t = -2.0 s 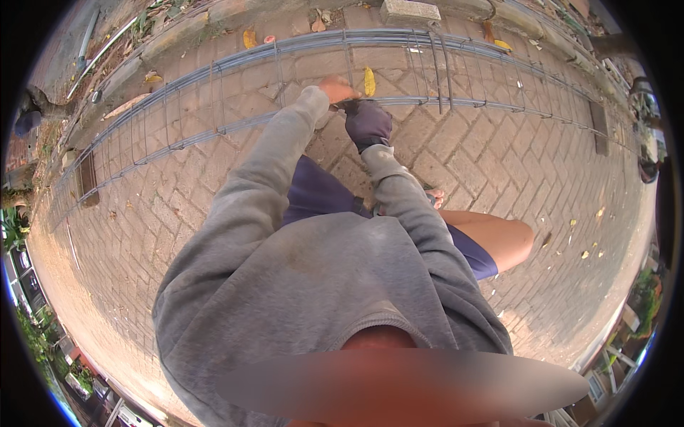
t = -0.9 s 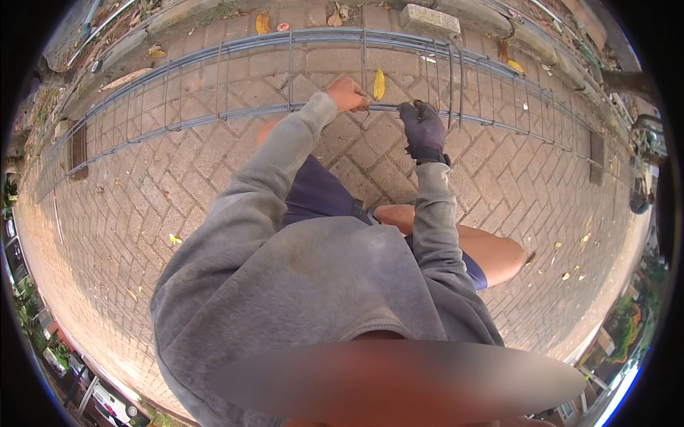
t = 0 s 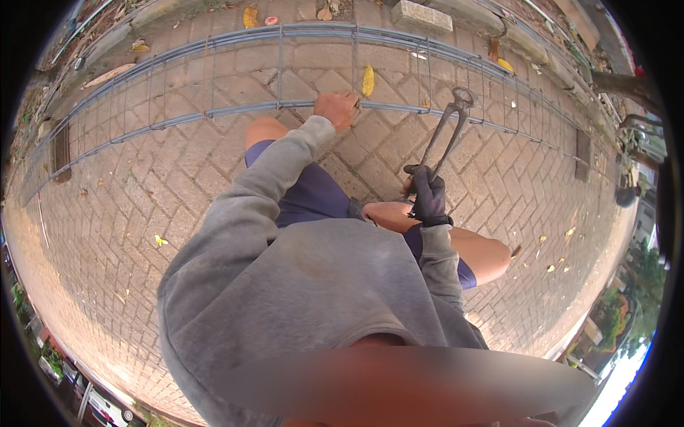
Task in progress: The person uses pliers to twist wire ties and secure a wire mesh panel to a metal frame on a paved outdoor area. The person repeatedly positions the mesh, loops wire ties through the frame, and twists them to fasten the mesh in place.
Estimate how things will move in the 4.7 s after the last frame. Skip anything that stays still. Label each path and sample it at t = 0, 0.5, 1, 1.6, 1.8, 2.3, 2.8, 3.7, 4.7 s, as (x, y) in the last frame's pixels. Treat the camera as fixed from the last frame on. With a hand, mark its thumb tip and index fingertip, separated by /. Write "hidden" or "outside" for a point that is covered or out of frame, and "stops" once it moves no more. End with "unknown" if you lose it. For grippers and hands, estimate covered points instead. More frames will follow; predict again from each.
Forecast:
long steel pincer pliers: (447, 135) (386, 147) (384, 143) (390, 145) (394, 138) (405, 122) (386, 150) (405, 132) (380, 143)
left hand: (358, 109)/(352, 105) (354, 109)/(351, 104) (353, 108)/(353, 103) (352, 106)/(351, 103) (353, 107)/(352, 104) (354, 111)/(352, 105) (350, 107)/(351, 102) (356, 108)/(353, 103) (394, 177)/(401, 174)
right hand: (420, 168)/(410, 171) (395, 187)/(401, 165) (401, 182)/(407, 158) (418, 186)/(432, 168) (438, 169)/(444, 154) (449, 139)/(451, 130) (398, 193)/(400, 187) (441, 161)/(448, 160) (391, 195)/(395, 194)

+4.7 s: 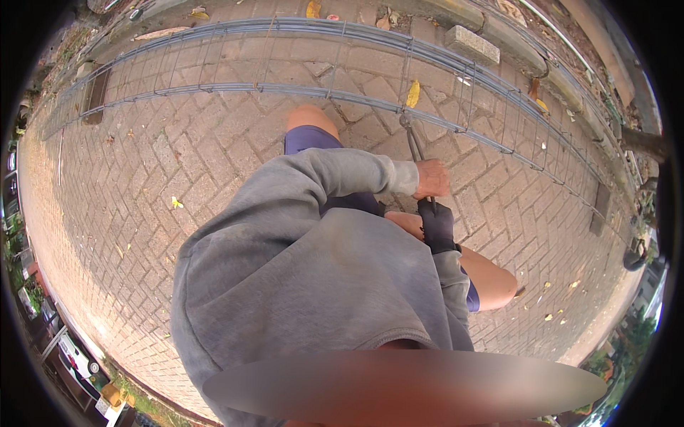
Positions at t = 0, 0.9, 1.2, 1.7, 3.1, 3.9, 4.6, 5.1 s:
long steel pincer pliers: (416, 153) (412, 154) (417, 175) (416, 159) (412, 157) (412, 154) (416, 162) (414, 162)
left hand: (422, 189)/(429, 188) (409, 198)/(417, 194) (421, 184)/(432, 173) (387, 130)/(394, 135) (394, 142)/(397, 144) (397, 146)/(398, 146) (415, 134)/(422, 125) (413, 130)/(389, 122)
right hand: (416, 205)/(420, 206) (412, 213)/(412, 215) (415, 211)/(412, 212) (413, 205)/(413, 206) (423, 190)/(415, 188) (423, 194)/(417, 192) (428, 186)/(426, 201) (422, 182)/(421, 199)

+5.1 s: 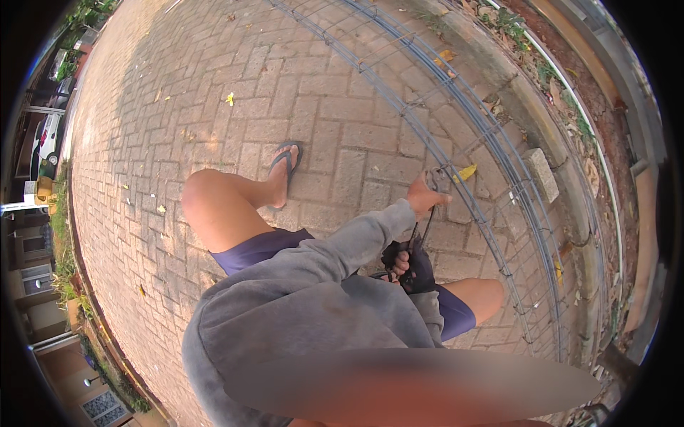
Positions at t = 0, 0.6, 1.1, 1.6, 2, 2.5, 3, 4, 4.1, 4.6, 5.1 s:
long steel pincer pliers: (423, 219) (398, 192) (398, 203) stops
thin wire tie: hidden hidden (386, 150) (408, 160) (419, 163) (360, 132) (352, 112) (331, 103) (316, 109) (317, 98) (322, 91)
left hand: (443, 192)/(430, 175) (352, 171)/(353, 145) (382, 142)/(362, 119) (416, 142)/(416, 120) (383, 65)/(372, 56) (380, 81)/(368, 78) (380, 83)/(369, 80) (321, 103)/(333, 108) (303, 103)/(308, 114) (308, 91)/(316, 96) (318, 83)/(324, 87)
right hand: (417, 236)/(405, 249) (390, 223)/(395, 210) (392, 158)/(394, 160) (410, 163)/(410, 169) (414, 163)/(414, 168) (358, 132)/(360, 141) (355, 109)/(354, 119) (329, 102)/(333, 109) (319, 107)/(325, 109) (319, 101)/(323, 104) (328, 93)/(333, 100)

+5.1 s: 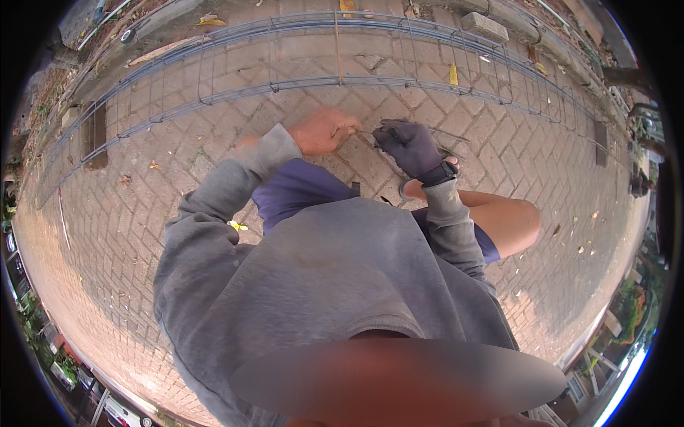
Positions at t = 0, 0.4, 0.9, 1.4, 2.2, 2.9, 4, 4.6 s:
thin wire tie: (366, 135) (366, 128) (367, 134) (397, 116) (343, 87) (340, 85) stops
left hand: (350, 132)/(355, 130) (346, 125)/(351, 124) (342, 137)/(338, 142) (328, 82)/(322, 67) (334, 76)/(332, 74) (345, 78)/(332, 61) (347, 76)/(327, 74) (353, 81)/(337, 78)
right hand: (385, 133)/(384, 132) (386, 128)/(384, 123) (388, 126)/(386, 131) (396, 114)/(397, 121) (353, 86)/(351, 91) (343, 85)/(339, 94) (344, 87)/(342, 93) (334, 91)/(346, 90)

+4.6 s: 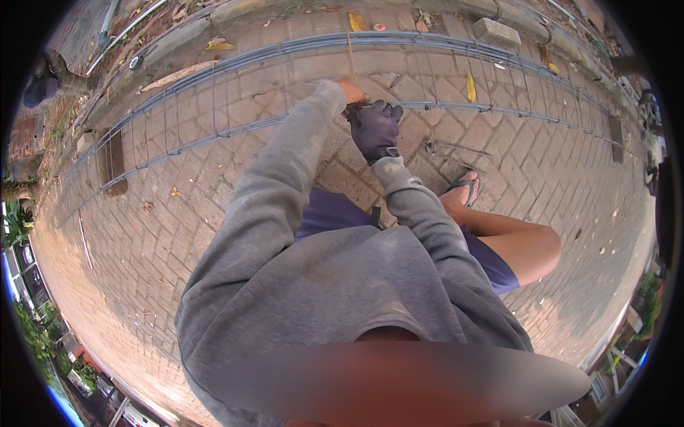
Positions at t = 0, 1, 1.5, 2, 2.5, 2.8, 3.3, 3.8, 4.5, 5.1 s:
thin wire tie: (356, 108) (357, 114) (365, 113) stops
right hand: (352, 116)/(364, 113) (356, 119)/(351, 130) (364, 132)/(379, 130) (359, 113)/(365, 121) (368, 120)/(365, 124) (371, 118)/(366, 122) (362, 118)/(361, 122) (377, 107)/(376, 117) (361, 115)/(371, 111) (363, 121)/(380, 111)

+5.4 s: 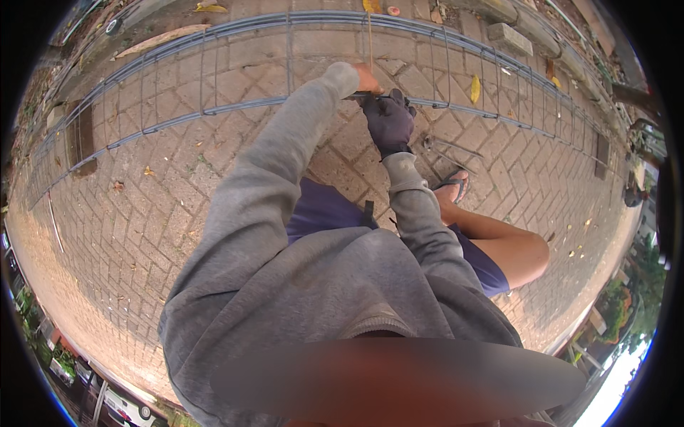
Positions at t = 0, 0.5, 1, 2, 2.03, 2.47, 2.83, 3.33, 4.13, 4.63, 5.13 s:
long steel pincer pliers: (452, 151) (452, 151) (452, 151) (452, 151) (452, 151) (445, 149) (441, 152) (411, 143) (399, 141) (397, 138) (397, 147)
left hand: (381, 93)/(361, 83) (382, 95)/(368, 101) (371, 103)/(367, 102) (379, 96)/(363, 103) (378, 95)/(362, 102) (368, 88)/(352, 91) (369, 91)/(351, 95) (380, 94)/(364, 101) (385, 90)/(375, 97) stops
right hand: (364, 103)/(373, 107) (372, 115)/(388, 103) (359, 115)/(373, 105) (431, 152)/(444, 141) (439, 158)/(452, 144) (451, 157)/(455, 145) (444, 169)/(451, 164) (409, 173)/(412, 153) (403, 169)/(402, 152) (404, 166)/(405, 147) (400, 180)/(406, 155)

